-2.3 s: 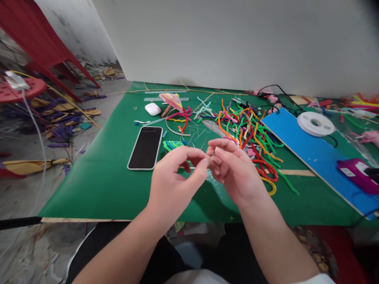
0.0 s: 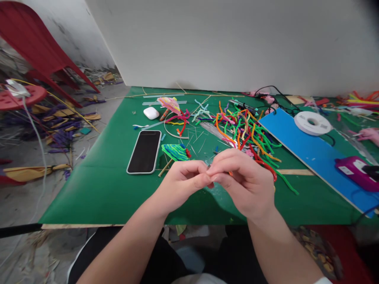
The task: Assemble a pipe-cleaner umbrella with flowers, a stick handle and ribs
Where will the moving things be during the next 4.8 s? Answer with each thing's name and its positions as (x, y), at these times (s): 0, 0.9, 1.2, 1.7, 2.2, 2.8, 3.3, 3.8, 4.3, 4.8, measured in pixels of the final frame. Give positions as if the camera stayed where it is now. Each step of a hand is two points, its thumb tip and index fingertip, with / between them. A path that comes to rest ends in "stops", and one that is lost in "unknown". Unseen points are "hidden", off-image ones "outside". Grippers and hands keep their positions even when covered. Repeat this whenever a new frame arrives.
green and blue pipe-cleaner umbrella: (176, 152) (176, 152) (177, 153) (177, 154) (184, 157) (188, 162) (190, 161) (189, 161) (193, 165) (192, 166)
left hand: (214, 175)/(211, 186) (170, 162)/(165, 165) (177, 162)/(172, 164) (172, 159)/(175, 161) (186, 161)/(186, 146) (189, 165)/(190, 153) (190, 168)/(190, 152) (192, 168)/(189, 154) (198, 166)/(199, 155) (205, 170)/(200, 155)
right hand: (212, 175)/(206, 177) (221, 161)/(217, 162) (220, 162)/(223, 162) (218, 157)/(218, 152) (237, 154)/(243, 153) (253, 151)/(260, 148) (254, 143)/(250, 147) (252, 142)/(247, 146) (226, 166)/(223, 160) (221, 168)/(219, 158)

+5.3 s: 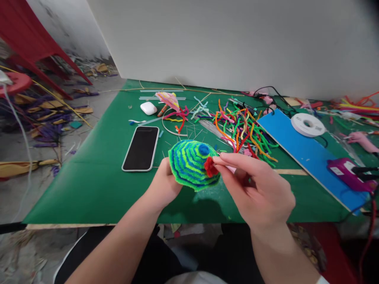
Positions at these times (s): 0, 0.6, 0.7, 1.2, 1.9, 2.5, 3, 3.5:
green and blue pipe-cleaner umbrella: (194, 165) (193, 163) (194, 163) (192, 162) (191, 162) (191, 161) (191, 161) (187, 160)
tiny clear bead: (213, 163) (212, 164) (211, 162) (209, 162) (211, 161) hidden hidden (194, 160)
left hand: (198, 164)/(202, 148) (197, 164)/(197, 147) (198, 164)/(197, 147) (199, 162)/(195, 148) (196, 160)/(194, 146) (198, 161)/(196, 146) (195, 161)/(194, 146) (187, 162)/(188, 146)
right hand: (222, 168)/(220, 155) (229, 171)/(235, 147) (228, 170)/(234, 147) (228, 167)/(231, 145) (228, 169)/(233, 146) (222, 172)/(225, 149) (224, 173)/(232, 151) (216, 180)/(217, 161)

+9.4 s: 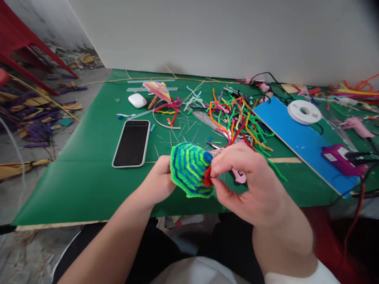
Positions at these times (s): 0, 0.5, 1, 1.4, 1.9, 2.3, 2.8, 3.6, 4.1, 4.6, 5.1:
green and blue pipe-cleaner umbrella: (192, 169) (190, 167) (181, 157) (172, 151) (143, 132) (132, 132) (156, 139) (162, 133) (168, 138) stops
small lime-green flower: hidden hidden hidden hidden (160, 181) (161, 182) (187, 160) (192, 176) stops
scissors with red and yellow handles: hidden hidden hidden (252, 158) (252, 158) (252, 158) (252, 158) (252, 158) (252, 158) (255, 161) (274, 154)
tiny clear bead: hidden (208, 172) (204, 152) (159, 138) hidden hidden hidden hidden hidden hidden hidden
left hand: (190, 167)/(195, 161) (195, 167)/(198, 155) (179, 150)/(182, 138) (170, 140)/(174, 136) (153, 136)/(148, 144) (142, 140)/(135, 145) (159, 147)/(164, 142) (158, 141)/(164, 139) (169, 141)/(170, 135) (161, 144)/(169, 140) (139, 161)/(137, 143)
right hand: (216, 176)/(210, 178) (227, 181)/(223, 178) (228, 154)/(227, 140) (204, 150)/(200, 150) (170, 181)/(170, 170) (163, 184)/(162, 180) (187, 164)/(182, 163) (201, 177)/(194, 175) (255, 166)/(252, 160) (251, 168)/(254, 164) (267, 160)/(274, 159)

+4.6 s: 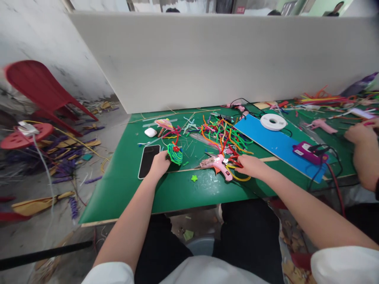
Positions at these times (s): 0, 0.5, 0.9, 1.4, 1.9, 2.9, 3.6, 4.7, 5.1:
small lime-green flower: (194, 178) (194, 178) (194, 178) (194, 178) (194, 178) hidden hidden (204, 159) (198, 157)
scissors with red and yellow handles: (236, 162) (244, 154) (206, 167) (216, 180) (197, 165) (190, 161) (198, 161) (256, 156) (241, 156)
left hand: (170, 159)/(175, 155) (159, 168)/(156, 158) (206, 184)/(209, 190) (194, 188)/(194, 195) (184, 177)/(188, 176) (185, 179)/(189, 179) (191, 179)/(191, 179) (205, 160)/(205, 158) (199, 158)/(196, 149)
right hand: (237, 168)/(239, 165) (244, 159)/(250, 158) (215, 172)/(216, 169) (205, 181)/(203, 179) (188, 163)/(194, 166) (187, 161)/(191, 163) (191, 158)/(196, 162) (248, 149)/(255, 155) (233, 146)/(233, 146)

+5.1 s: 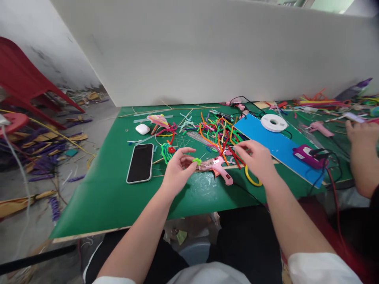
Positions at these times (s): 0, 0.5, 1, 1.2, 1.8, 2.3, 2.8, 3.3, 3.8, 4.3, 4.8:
small lime-green flower: (197, 161) (188, 158) stops
left hand: (198, 163)/(195, 152) (188, 163)/(183, 155) (187, 162)/(190, 157) (188, 163)/(190, 159) (189, 161)/(189, 156) (189, 163)/(189, 160) (190, 162)/(189, 160) (189, 159)/(186, 157) (188, 162)/(189, 159) (187, 161)/(186, 153) (188, 161)/(189, 158)
right hand: (236, 149)/(235, 149) (192, 160)/(190, 160) (193, 161)/(190, 160) (193, 160)/(190, 160) (193, 158)/(189, 156) (194, 159)/(189, 159) (194, 160)/(189, 160) (193, 158)/(190, 158) (194, 160)/(191, 162) (193, 158)/(189, 156) (193, 159)/(190, 160)

